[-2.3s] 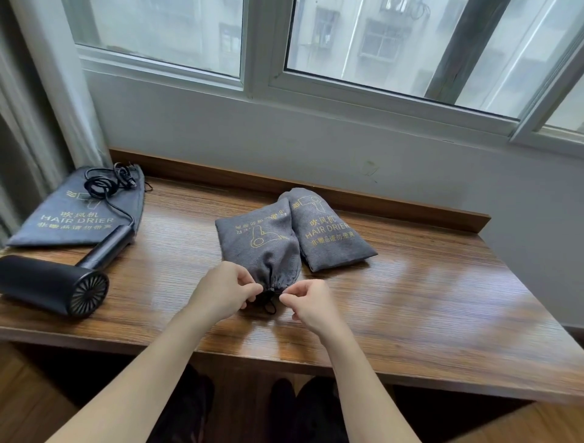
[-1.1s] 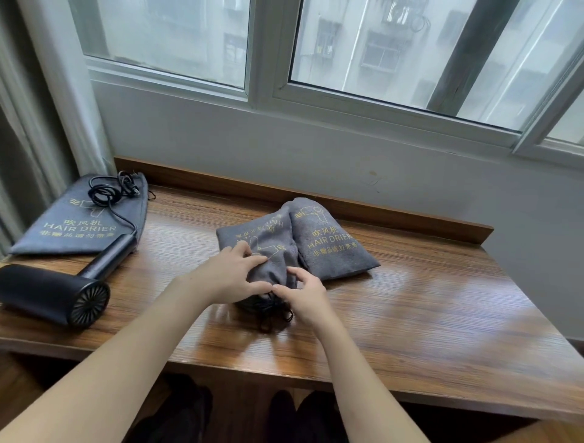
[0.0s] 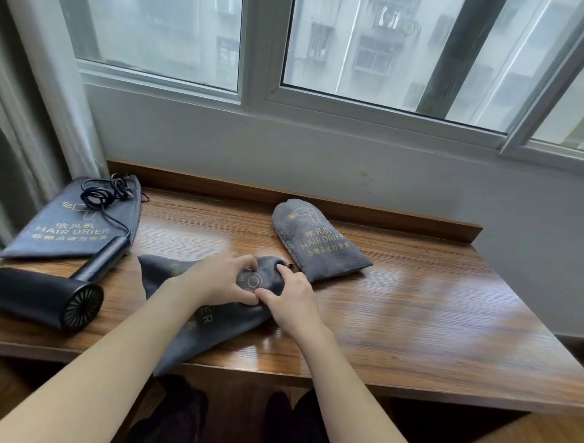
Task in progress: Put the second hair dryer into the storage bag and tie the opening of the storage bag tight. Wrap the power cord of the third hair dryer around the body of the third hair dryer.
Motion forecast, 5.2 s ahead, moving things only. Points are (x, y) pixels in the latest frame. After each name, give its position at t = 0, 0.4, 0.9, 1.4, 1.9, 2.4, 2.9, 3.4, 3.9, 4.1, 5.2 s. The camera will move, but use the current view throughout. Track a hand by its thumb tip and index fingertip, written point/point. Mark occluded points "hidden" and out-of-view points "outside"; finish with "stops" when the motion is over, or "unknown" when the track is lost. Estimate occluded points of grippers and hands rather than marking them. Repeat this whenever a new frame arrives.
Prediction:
gray drawstring storage bag: (219, 309) (235, 322) (241, 272) (246, 232) (240, 218) (246, 228) stops
black hair dryer with cord: (60, 290) (60, 290) (60, 290) (60, 290) (60, 290) (41, 297) (184, 278) (279, 301) (302, 306) (304, 308) (289, 305)
left hand: (261, 299)/(255, 270) (254, 304)/(249, 262) (256, 251)/(246, 230) (257, 223)/(249, 206) (246, 229)/(233, 207) (108, 271)/(100, 254) (208, 229)/(178, 208) (273, 260)/(256, 251) (273, 282)/(272, 253) (277, 279)/(275, 257) (273, 295)/(274, 274)
right hand: (257, 289)/(279, 263) (252, 292)/(274, 266) (255, 246)/(268, 234) (257, 218)/(268, 209) (249, 229)/(264, 217) (216, 280)/(230, 262) (195, 284)/(210, 257) (295, 302)/(304, 283) (320, 280)/(331, 276) (322, 283)/(323, 281) (256, 339)/(281, 275)

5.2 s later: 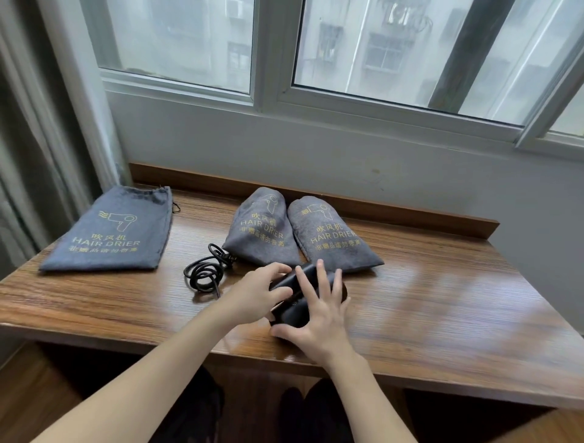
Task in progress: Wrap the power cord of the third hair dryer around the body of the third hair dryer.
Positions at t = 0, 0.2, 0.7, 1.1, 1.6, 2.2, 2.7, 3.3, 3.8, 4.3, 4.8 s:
black hair dryer with cord: (304, 297) (306, 295) (318, 288) (321, 283) (323, 286) stops
left hand: (288, 287)/(288, 267) (264, 268)/(268, 262) (217, 272)/(221, 250) (261, 248)/(258, 231) (265, 258)/(268, 239) (285, 266)/(283, 238) (252, 251)/(246, 236) (252, 272)/(256, 237) (256, 254)/(259, 239) (253, 264)/(259, 246) (249, 275)/(256, 252)
right hand: (273, 328)/(295, 267) (280, 320)/(297, 264) (284, 292)/(297, 265) (275, 279)/(282, 269) (291, 258)/(299, 253) (277, 268)/(281, 252) (289, 262)/(287, 259) (295, 259)/(291, 258) (259, 274)/(262, 270) (263, 268)/(269, 272) (267, 273)/(257, 273)

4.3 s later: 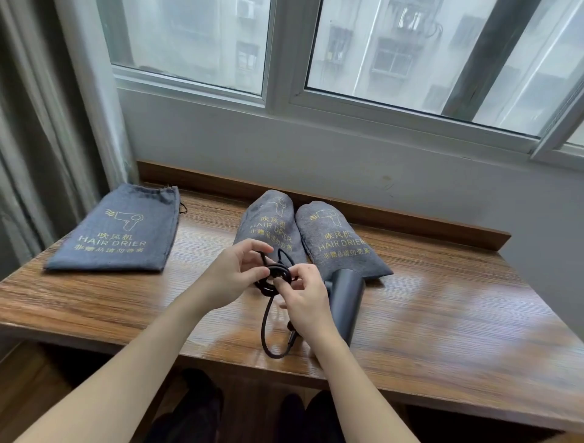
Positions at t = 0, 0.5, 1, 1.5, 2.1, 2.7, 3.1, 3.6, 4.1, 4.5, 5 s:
left hand: (263, 271)/(270, 253) (258, 282)/(266, 259) (269, 277)/(270, 270) (264, 262)/(269, 260) (265, 275)/(273, 271) (234, 253)/(241, 244) (251, 267)/(259, 270) (253, 269)/(248, 276) (251, 277)/(245, 276) (255, 284)/(250, 282) (265, 295)/(285, 275)
right hand: (273, 275)/(279, 280) (278, 281)/(267, 280) (287, 286)/(270, 277) (278, 293)/(278, 279) (278, 280)/(278, 278) (274, 281)/(274, 276) (264, 274)/(266, 294) (293, 267)/(280, 278) (272, 280)/(270, 283) (279, 280)/(271, 286) (280, 274)/(282, 286)

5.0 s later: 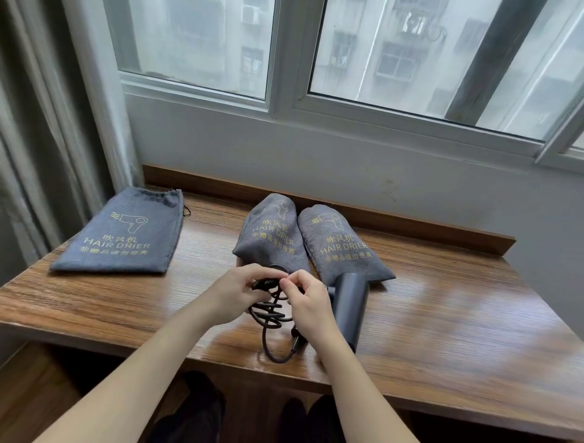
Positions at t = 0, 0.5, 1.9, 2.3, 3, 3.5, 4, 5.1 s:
black hair dryer with cord: (344, 309) (344, 309) (344, 310) (346, 307) (348, 313) (339, 311) (352, 316) (358, 314)
left hand: (266, 298)/(285, 278) (278, 306)/(271, 297) (273, 284)/(278, 250) (240, 265)/(255, 254) (243, 238)/(254, 263) (241, 247)/(253, 254) (247, 268)/(231, 293) (243, 299)/(239, 312)
right hand: (281, 277)/(282, 290) (277, 290)/(276, 296) (272, 270)/(273, 279) (301, 262)/(295, 261) (274, 285)/(282, 279) (247, 333)/(251, 290) (263, 304)/(270, 284) (294, 275)/(291, 280)

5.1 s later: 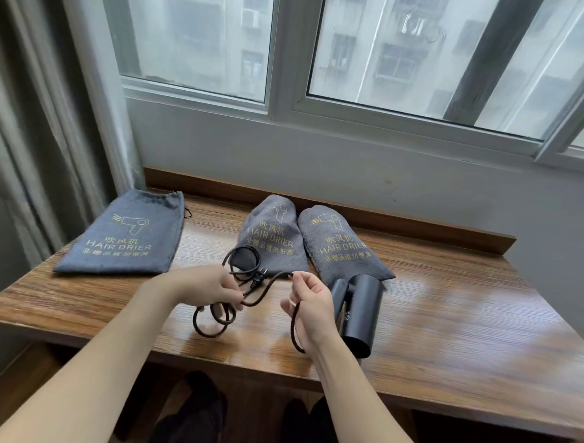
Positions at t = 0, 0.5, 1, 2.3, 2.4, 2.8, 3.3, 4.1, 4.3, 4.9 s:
left hand: (243, 299)/(240, 312) (250, 229)/(245, 291) (253, 286)/(225, 294) (216, 240)/(215, 245) (194, 225)/(188, 230) (253, 253)/(248, 253) (266, 262)/(268, 263) (224, 279)/(229, 289) (242, 272)/(249, 282) (265, 257)/(279, 278)
right hand: (293, 275)/(290, 280) (266, 293)/(269, 271) (279, 280)/(278, 274) (284, 284)/(291, 265) (296, 275)/(291, 276) (279, 295)/(290, 260) (261, 274)/(261, 268) (314, 262)/(306, 269) (281, 269)/(276, 273) (278, 270)/(270, 269)

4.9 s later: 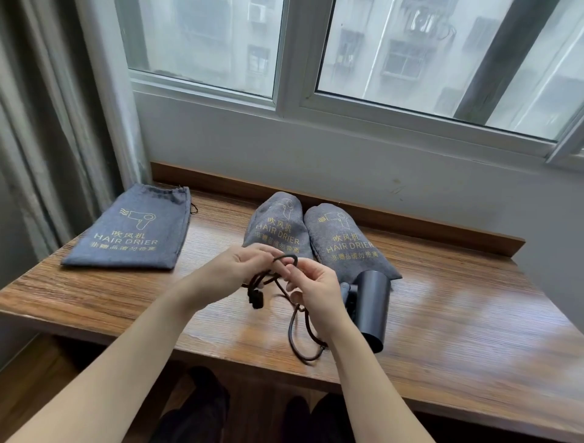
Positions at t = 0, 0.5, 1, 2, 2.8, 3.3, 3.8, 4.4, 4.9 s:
black hair dryer with cord: (366, 309) (367, 308) (369, 308) (371, 309) (369, 309) (361, 304) (345, 291) (351, 265) (350, 253)
left hand: (274, 254)/(288, 276) (271, 257)/(266, 246) (249, 294)/(240, 300) (182, 264)/(176, 253) (293, 317)/(294, 304) (279, 319)/(282, 312) (307, 272)/(300, 263) (330, 297)/(323, 284) (296, 236)/(306, 231)
right hand: (286, 268)/(277, 266) (279, 271)/(279, 270) (310, 264)/(307, 270) (327, 261)/(322, 267) (284, 285)/(286, 277) (353, 304)/(375, 281) (338, 298)/(363, 266) (343, 266)/(381, 245) (376, 251)/(379, 243)

